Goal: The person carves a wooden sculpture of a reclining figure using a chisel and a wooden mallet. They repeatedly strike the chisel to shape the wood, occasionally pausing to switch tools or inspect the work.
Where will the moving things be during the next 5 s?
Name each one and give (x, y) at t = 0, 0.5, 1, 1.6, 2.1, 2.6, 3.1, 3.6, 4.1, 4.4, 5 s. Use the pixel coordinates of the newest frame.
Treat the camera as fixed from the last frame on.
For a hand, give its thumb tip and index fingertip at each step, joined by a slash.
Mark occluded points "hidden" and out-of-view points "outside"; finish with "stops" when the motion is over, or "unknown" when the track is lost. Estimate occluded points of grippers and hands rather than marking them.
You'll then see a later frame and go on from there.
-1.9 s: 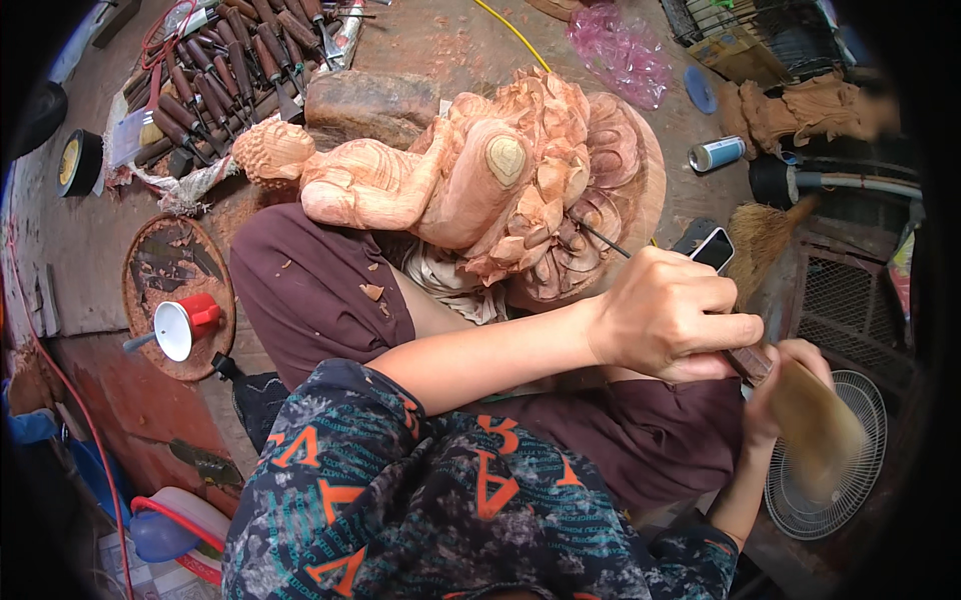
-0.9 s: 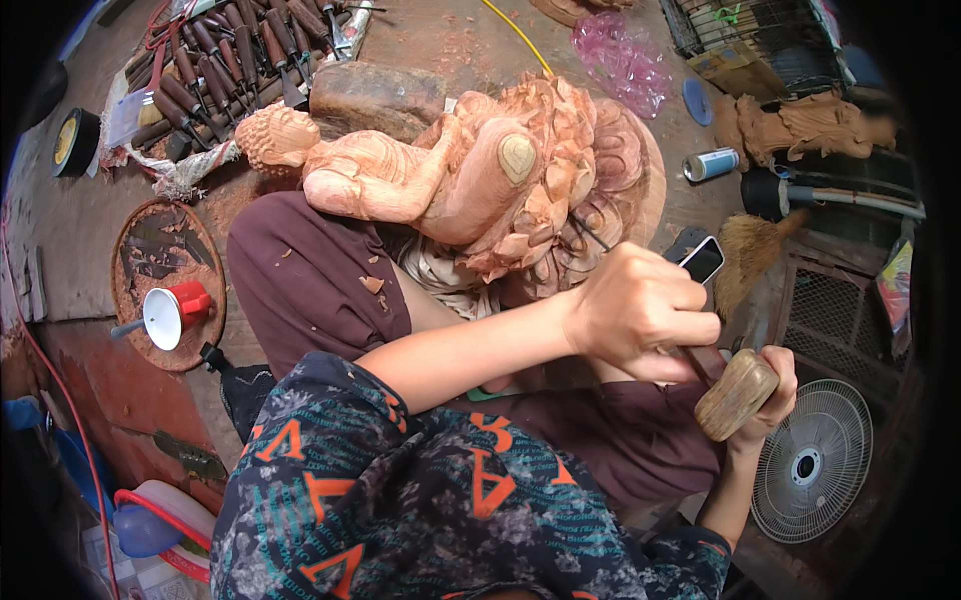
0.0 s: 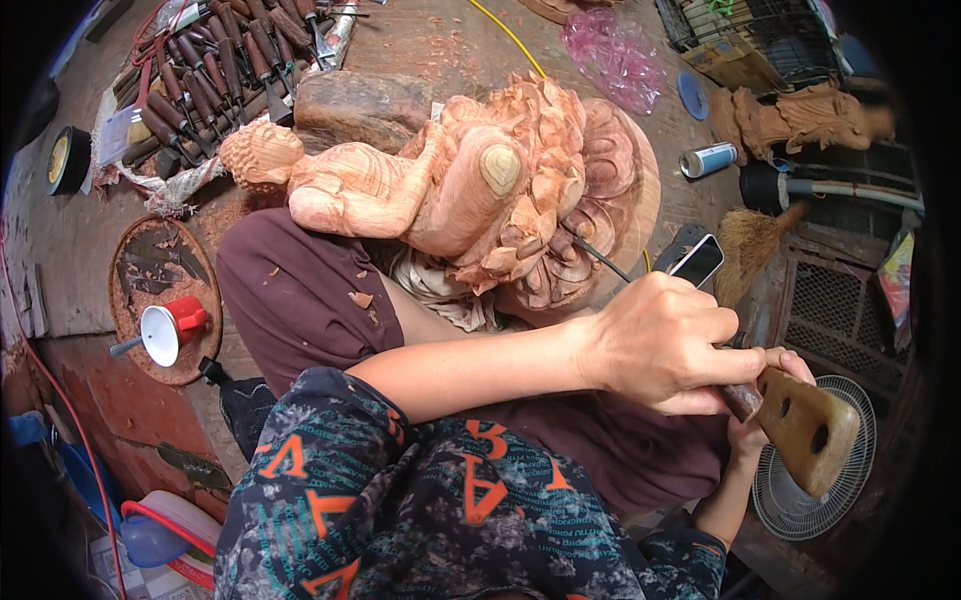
flat wooden mallet with holes: (796, 423) (750, 423) (737, 400) (811, 396) (811, 375) (812, 444) (774, 418) (724, 414) (774, 322) (766, 309) (715, 304)
thin wood-handled chisel: (664, 318) (651, 315) (645, 305) (683, 290) (679, 292) (663, 314) (654, 331) (634, 309) (635, 329) (603, 401) (541, 373)
left hand: (705, 410)/(748, 363) (690, 399)/(717, 360) (689, 385)/(711, 353) (744, 353)/(781, 310) (731, 352)/(766, 315) (715, 370)/(737, 357) (699, 389)/(719, 372) (671, 384)/(688, 353) (664, 399)/(666, 358) (637, 460)/(631, 424) (568, 418)/(575, 389)
right hand: (747, 388)/(789, 351) (755, 363)/(778, 366) (742, 357)/(769, 350) (765, 364)/(805, 343) (766, 350)/(796, 338) (766, 361)/(803, 356) (749, 353)/(780, 349) (747, 351)/(774, 357) (720, 343)/(746, 309) (718, 346)/(743, 314) (706, 357)/(734, 320)

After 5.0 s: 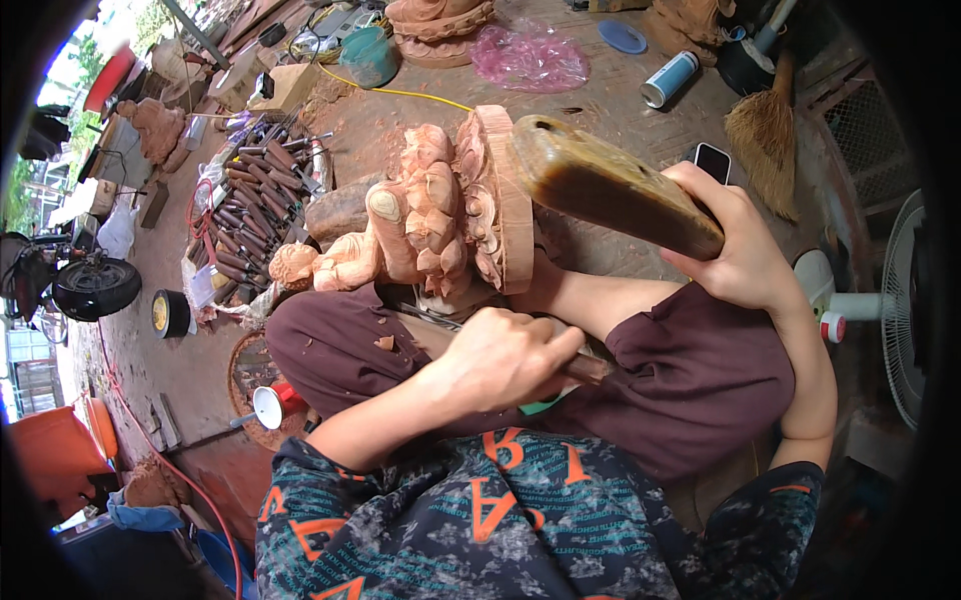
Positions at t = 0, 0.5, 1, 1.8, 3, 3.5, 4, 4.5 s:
carved wooden Buddha statue: (405, 225) (403, 225) (408, 230) (417, 227) (426, 231) (445, 235) (446, 244) (460, 238)
flat wooden mallet with holes: (623, 192) (583, 207) (561, 175) (545, 151) (554, 136) (560, 133) (564, 130) (573, 126)
thin wood-handled chisel: (510, 342) (336, 254) (312, 272) (337, 255) (338, 268) (271, 229) (251, 221) (263, 236)
left hand: (566, 380)/(552, 347) (387, 249)/(376, 223) (349, 284)/(343, 231) (381, 267)/(373, 218) (372, 268)/(376, 209) (288, 218)/(280, 195) (257, 218)/(241, 196) (269, 230)/(257, 217)
right hand: (666, 250)/(653, 191) (571, 254)/(581, 219) (539, 221)/(544, 199) (520, 171)/(527, 167) (528, 153)/(542, 150) (532, 165)/(553, 142) (541, 165)/(563, 159) (557, 163)/(573, 150)

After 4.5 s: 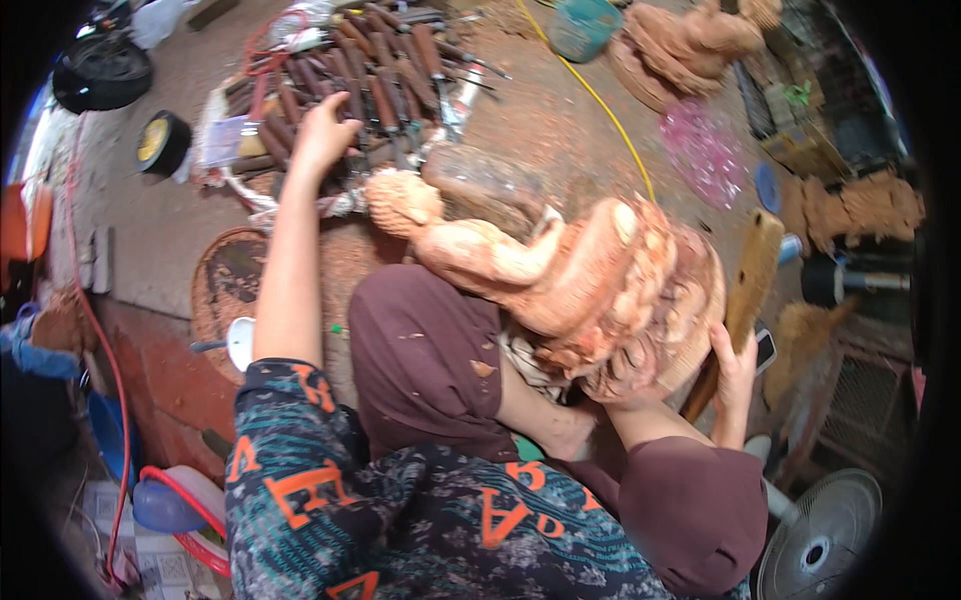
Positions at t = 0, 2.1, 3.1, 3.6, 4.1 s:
flat wooden mallet with holes: (743, 300) (741, 307) (728, 304) (737, 307) (801, 325)
tapered-blade wood-handled chisel: hidden (322, 126) (624, 573) (713, 534) (746, 387)
left hand: (356, 122)/(347, 96) (339, 106)/(316, 93) outside outside (777, 439)/(802, 397)
right hand: (716, 322)/(721, 306) (719, 324)/(726, 305) (701, 320)/(710, 301) (711, 323)/(715, 307) (763, 375)/(784, 339)

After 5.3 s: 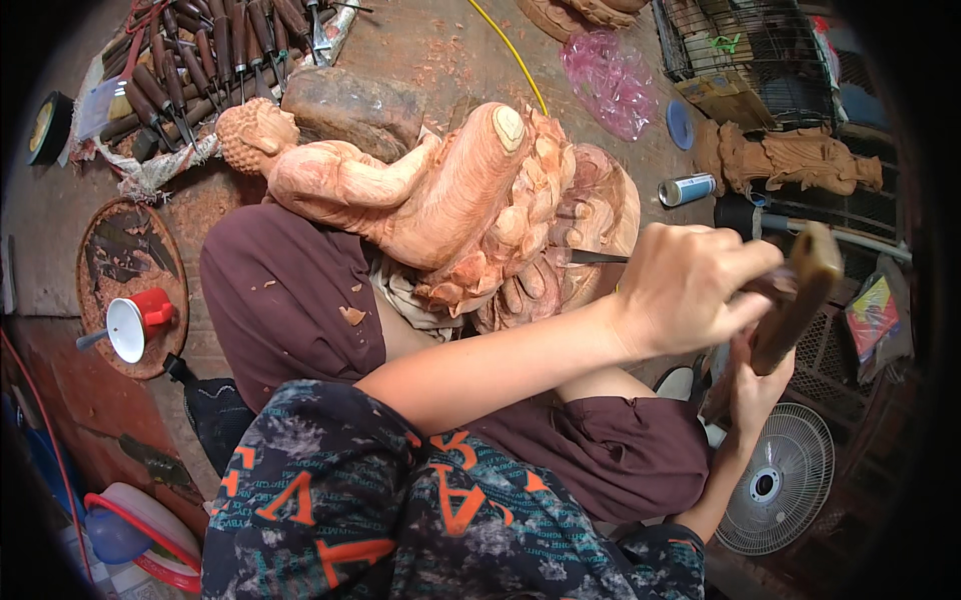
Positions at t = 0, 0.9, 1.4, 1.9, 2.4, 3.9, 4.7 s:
flat wooden mallet with holes: (788, 312) (801, 332) (796, 316) (800, 322) (805, 339) (803, 357) (756, 386)
tapered-blade wood-handled chisel: (691, 270) (696, 249) (694, 246) (691, 251) (685, 261) (647, 334) (639, 320)
left hand: (755, 292)/(763, 261) (771, 266)/(767, 229) (768, 260)/(764, 224) (763, 268)/(762, 233) (754, 286)/(758, 248) (697, 373)/(714, 333) (684, 379)/(705, 338)
right hand: (741, 334)/(766, 309) (770, 322)/(815, 286) (756, 322)/(798, 284) (754, 330)/(788, 299) (756, 337)/(789, 304) (746, 360)/(790, 317) (719, 368)/(750, 345)

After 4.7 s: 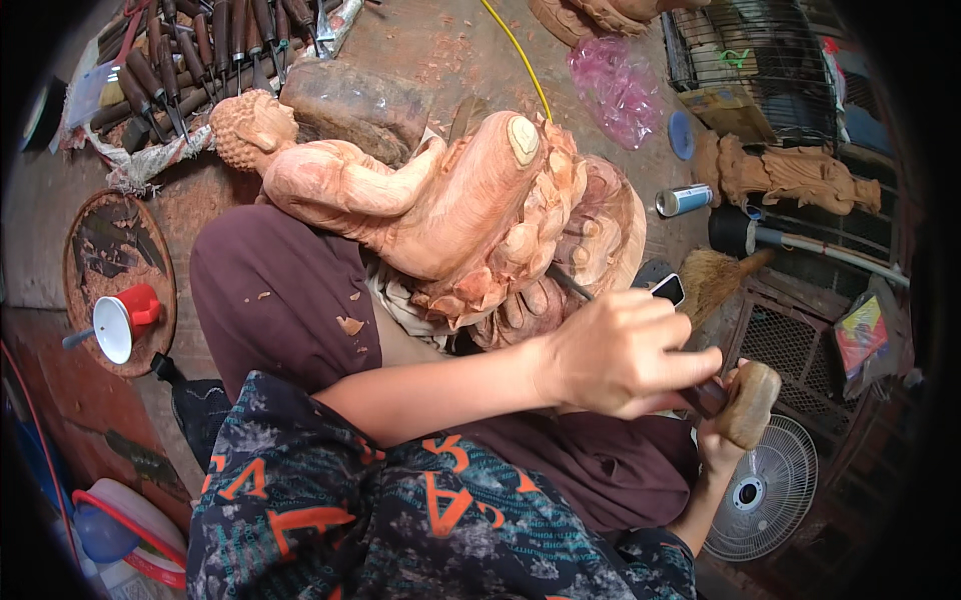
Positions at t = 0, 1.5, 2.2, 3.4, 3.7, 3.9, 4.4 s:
flat wooden mallet with holes: (746, 405) (789, 354) (801, 351) (794, 351) (794, 352) (793, 339) (797, 352)
tapered-blade wood-handled chisel: (638, 342) (693, 268) (692, 276) (699, 255) (701, 251) (697, 248) (713, 277)
left hand: (679, 401)/(703, 364) (765, 310)/(773, 256) (767, 328)/(774, 276) (766, 297)/(771, 245) (765, 288)/(766, 242) (764, 285)/(765, 238) (776, 327)/(789, 271)
right hand: (711, 386)/(743, 365) (739, 360)/(755, 342) (738, 359)/(770, 327) (756, 343)/(796, 308) (747, 343)/(790, 314) (748, 344)/(791, 313) (758, 340)/(803, 313)

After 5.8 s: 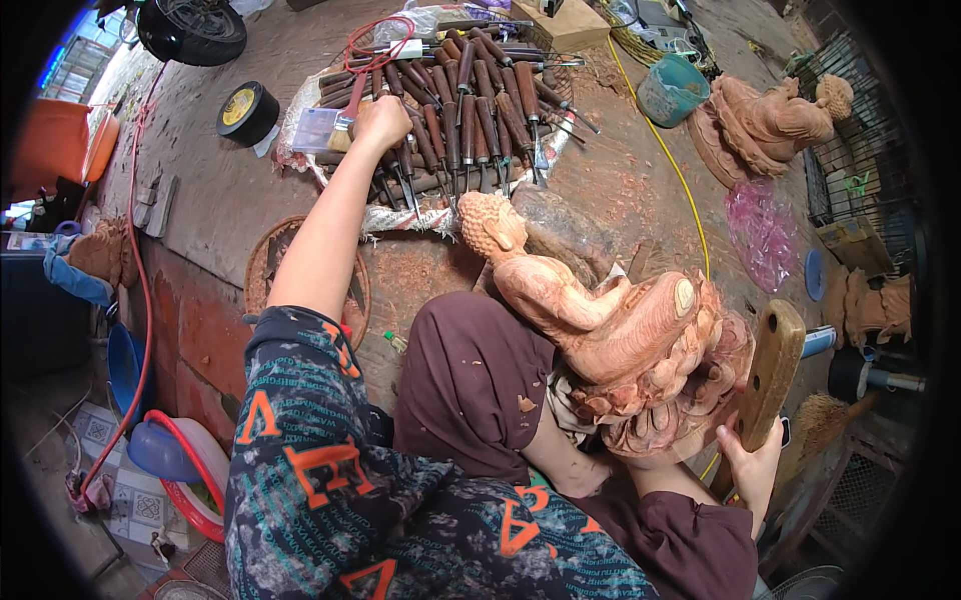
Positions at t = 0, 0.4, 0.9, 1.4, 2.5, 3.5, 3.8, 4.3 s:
flat wooden mallet with holes: (763, 387) (768, 388) (806, 390) (860, 409) (866, 443) (874, 471) hidden hidden
wide-blade wood-handled gouge: hidden (468, 93) (482, 25) (782, 419) (792, 378) (785, 402) (779, 416) (770, 427)
left hand: (404, 115)/(397, 114) (482, 82)/(480, 80) (509, 25)/(489, 13) (804, 461)/(826, 422) (832, 399)/(833, 363) (822, 439)/(833, 392) (811, 462)/(821, 416) (784, 479)/(795, 427)
right hand: (720, 431)/(743, 388) (716, 430)/(738, 392) (758, 428)/(786, 384) (831, 421)/(854, 390) (830, 458)/(858, 430) (839, 461)/(883, 425) (839, 475)/(885, 445) unknown

